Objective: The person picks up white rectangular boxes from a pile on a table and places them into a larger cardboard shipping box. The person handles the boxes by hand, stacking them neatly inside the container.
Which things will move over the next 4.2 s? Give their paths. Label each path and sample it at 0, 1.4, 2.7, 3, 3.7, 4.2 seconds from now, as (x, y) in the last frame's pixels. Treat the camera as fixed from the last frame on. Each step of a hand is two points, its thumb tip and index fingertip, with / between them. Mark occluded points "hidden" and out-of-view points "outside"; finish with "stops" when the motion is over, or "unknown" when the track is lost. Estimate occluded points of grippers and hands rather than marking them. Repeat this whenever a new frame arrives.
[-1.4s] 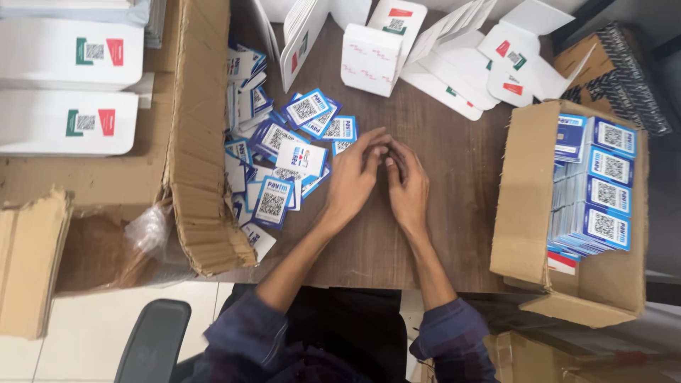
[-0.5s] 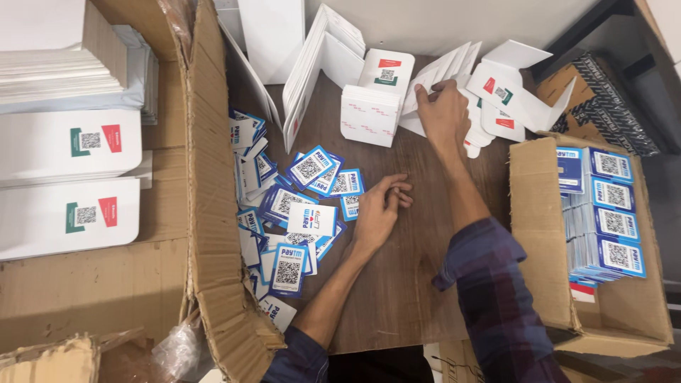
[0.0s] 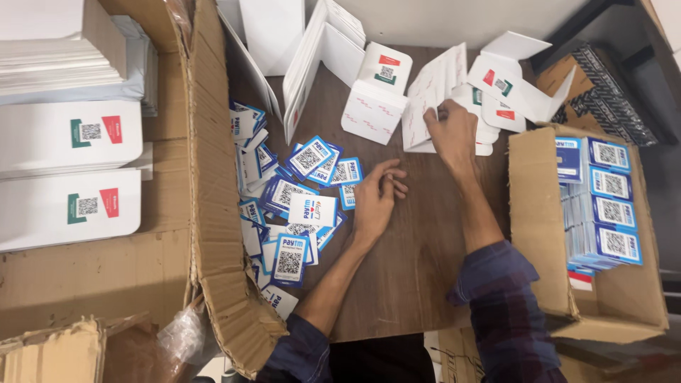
white QR stand bundle: (438, 94) (499, 221) (368, 138) (367, 134) (380, 136) (395, 148)
left hand: (388, 175)/(397, 161) (388, 188)/(392, 160) (351, 166)/(364, 160) (352, 164)/(366, 160) (356, 169)/(371, 168) (363, 177)/(375, 172)
right hand: (428, 110)/(438, 112) (497, 219)/(506, 212) (446, 158)/(445, 151) (440, 159)/(438, 149) (527, 136)/(532, 122) (432, 210)/(409, 197)

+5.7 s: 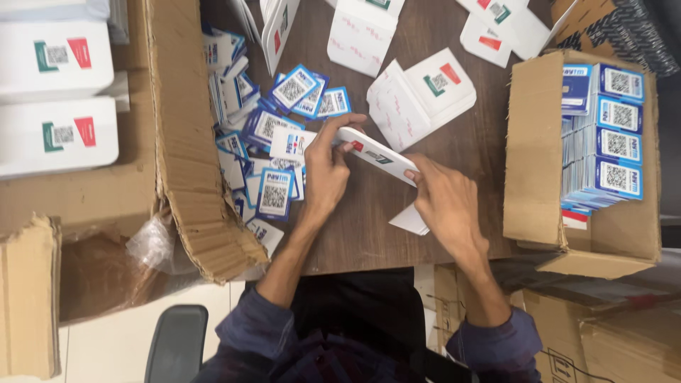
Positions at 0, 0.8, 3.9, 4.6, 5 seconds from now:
white QR stand bundle: (381, 162) (388, 172) (43, 66) stops
white QR stand bundle: (420, 101) (420, 101) (420, 101) (420, 101) (407, 108)
left hand: (347, 147)/(360, 114) (350, 169)/(363, 135) unknown
right hand: (417, 173)/(410, 163) (389, 168)/(385, 152) (91, 37)/(93, 35) (210, 111)/(176, 83) (390, 129)/(410, 105)

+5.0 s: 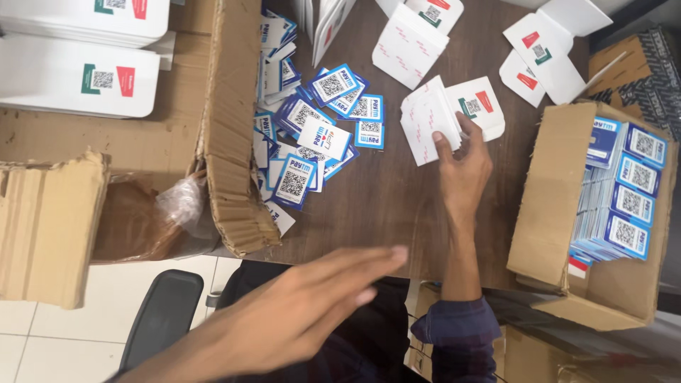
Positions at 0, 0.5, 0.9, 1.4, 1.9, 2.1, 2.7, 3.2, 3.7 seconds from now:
white QR stand bundle: (452, 117) (452, 110) (452, 108) (447, 112) (457, 112) (443, 90) (466, 155) (425, 154) (436, 190)
white QR stand bundle: hidden hidden hidden (469, 157) (504, 168) (511, 138) (516, 132) stops
left hand: (365, 292)/(397, 246) (414, 136)/(417, 113) (421, 135)/(416, 124) (412, 135)/(411, 127) (410, 132)/(415, 122) (401, 124)/(403, 117) (393, 214)/(416, 206) (359, 196)/(374, 181) (409, 179)/(413, 157)
right hand: (438, 133)/(463, 114) (472, 144)/(478, 141) (478, 146)/(479, 146) (487, 160)/(491, 158) (519, 186)/(526, 180) (514, 178)/(535, 168) (478, 180)/(482, 158) (447, 185)/(452, 166) (438, 185)/(443, 172)

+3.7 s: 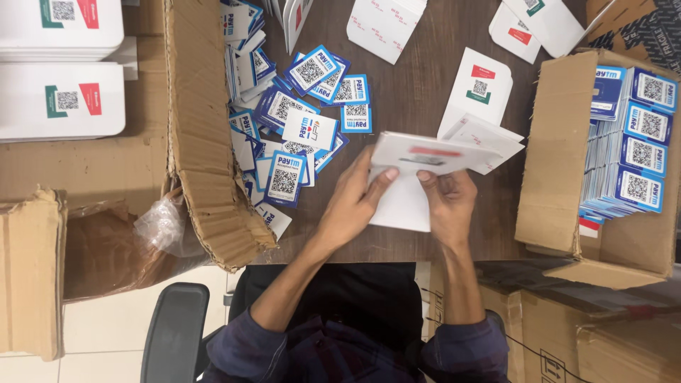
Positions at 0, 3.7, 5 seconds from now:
white QR stand bundle: (420, 176) (77, 93) (50, 100)
left hand: (389, 169)/(392, 145) outside outside
right hand: (422, 170)/(426, 156) (83, 63)/(113, 60) (122, 76)/(75, 36)

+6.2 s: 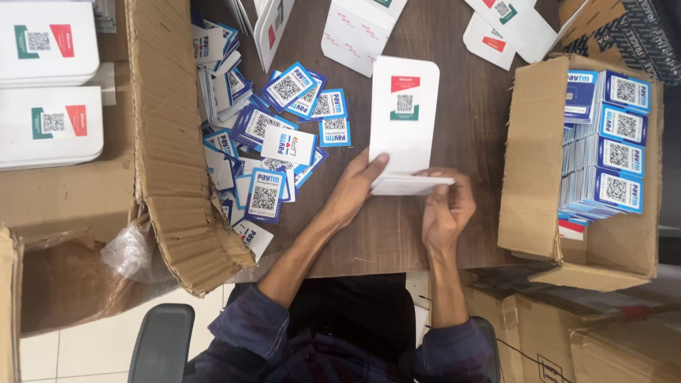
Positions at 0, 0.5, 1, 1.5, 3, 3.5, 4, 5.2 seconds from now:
white QR stand bundle: (404, 128) (436, 175) (413, 163) (357, 148) (382, 149) (405, 183) (400, 181) outside
left hand: (383, 154)/(390, 147) (396, 173)/(404, 157) (388, 182)/(387, 163) (349, 162)/(355, 140) (364, 166)/(361, 139) (384, 177)/(384, 150) (376, 173)/(377, 159) outside
right hand: (444, 184)/(439, 177) (425, 177)/(428, 158) (414, 167)/(430, 149) (404, 63)/(407, 43) (437, 161)/(425, 147) (418, 168)/(418, 146) (435, 169)/(460, 118) (263, 97)/(263, 47)

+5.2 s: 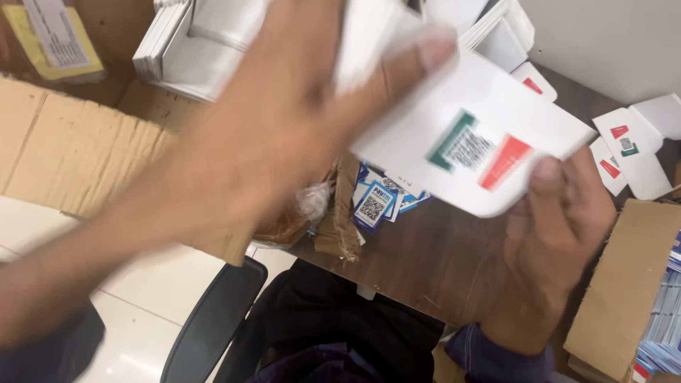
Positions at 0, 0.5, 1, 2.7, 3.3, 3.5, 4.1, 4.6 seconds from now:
white QR stand bundle: (463, 128) (273, 67) (245, 84) (227, 80) stops
white QR stand bundle with taped base: (532, 85) (532, 85) (532, 85) (532, 85) (508, 113) (514, 131) (528, 168) (529, 169)
right hand: (549, 164)/(541, 130) (310, 65)/(312, 43) (282, 70)/(304, 50) (326, 107)/(317, 72) (521, 129)/(523, 121) (524, 151)/(529, 144) (539, 197)/(531, 190) (513, 200)/(528, 196)

